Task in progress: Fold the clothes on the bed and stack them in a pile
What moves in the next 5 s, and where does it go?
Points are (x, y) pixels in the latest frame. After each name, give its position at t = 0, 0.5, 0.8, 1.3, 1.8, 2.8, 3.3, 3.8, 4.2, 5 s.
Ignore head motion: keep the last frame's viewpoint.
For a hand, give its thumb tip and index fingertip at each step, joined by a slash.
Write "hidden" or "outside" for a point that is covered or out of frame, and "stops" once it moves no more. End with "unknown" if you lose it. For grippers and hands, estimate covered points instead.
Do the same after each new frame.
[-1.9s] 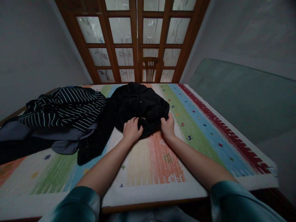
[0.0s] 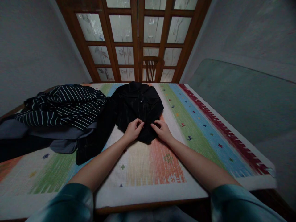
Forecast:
left hand: (144, 123)/(143, 126) (146, 119)/(145, 122) (147, 119)/(145, 123) (146, 119)/(146, 126) (146, 122)/(146, 128) (139, 118)/(140, 124) (141, 117)/(143, 120) (144, 123)/(148, 111) (145, 125)/(152, 115) (144, 125)/(147, 122)
right hand: (151, 124)/(153, 127) (149, 123)/(151, 123) (149, 120)/(153, 122) (149, 121)/(152, 126) (148, 121)/(148, 121) (146, 122)/(149, 122) (148, 120)/(153, 121) (147, 124)/(150, 124) (148, 126)/(145, 121) (148, 125)/(146, 123)

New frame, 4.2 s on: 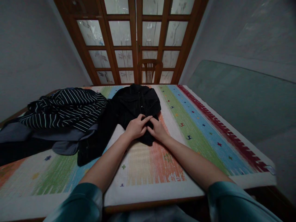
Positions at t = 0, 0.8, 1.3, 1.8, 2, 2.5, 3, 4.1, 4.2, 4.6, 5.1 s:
left hand: (145, 126)/(152, 116) (144, 126)/(147, 123) (144, 125)/(145, 122) (143, 124)/(144, 121) (143, 124)/(145, 122) (143, 124)/(146, 122) (144, 124)/(146, 121) (144, 123)/(145, 119) (143, 123)/(145, 118) (144, 124)/(146, 122) (144, 124)/(145, 123)

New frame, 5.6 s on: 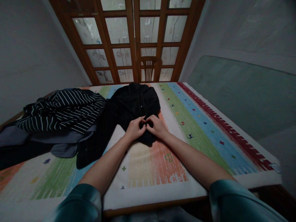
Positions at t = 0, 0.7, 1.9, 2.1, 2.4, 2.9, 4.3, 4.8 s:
left hand: (145, 125)/(147, 123) (146, 122)/(145, 116) (140, 108)/(140, 108) (140, 109)/(140, 110) (140, 106)/(140, 108) (143, 110)/(143, 112) (141, 110)/(141, 112) (143, 111)/(141, 114)
right hand: (147, 125)/(145, 123) (159, 112)/(158, 113) (150, 104)/(152, 105) unknown

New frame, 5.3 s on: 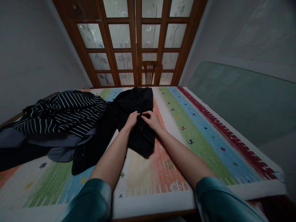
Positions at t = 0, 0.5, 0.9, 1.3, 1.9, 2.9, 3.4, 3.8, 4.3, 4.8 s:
black button-up shirt: (134, 117) (134, 117) (134, 117) (134, 117) (135, 118) (139, 130) stops
left hand: (139, 114)/(140, 115) (142, 115)/(141, 116) (143, 113)/(141, 116) (142, 115)/(140, 117) (145, 118)/(145, 116) (148, 118)/(149, 113) (147, 119)/(148, 117) (145, 116)/(146, 116) (138, 111)/(139, 112) (144, 114)/(145, 115)
right hand: (142, 117)/(142, 115) (143, 115)/(143, 116) (143, 116)/(144, 117) (143, 116)/(144, 117) (152, 107)/(151, 110) (158, 109)/(157, 110) (150, 109)/(150, 109) (145, 111)/(144, 110) (154, 112)/(153, 110) (146, 113)/(144, 112)

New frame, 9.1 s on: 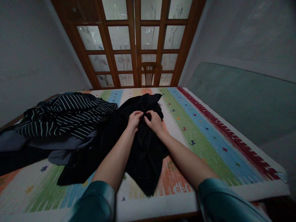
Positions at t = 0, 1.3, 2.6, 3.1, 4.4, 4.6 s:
left hand: (144, 113)/(141, 113) (147, 116)/(147, 116) stops
right hand: (145, 117)/(145, 114) (148, 113)/(149, 114) stops

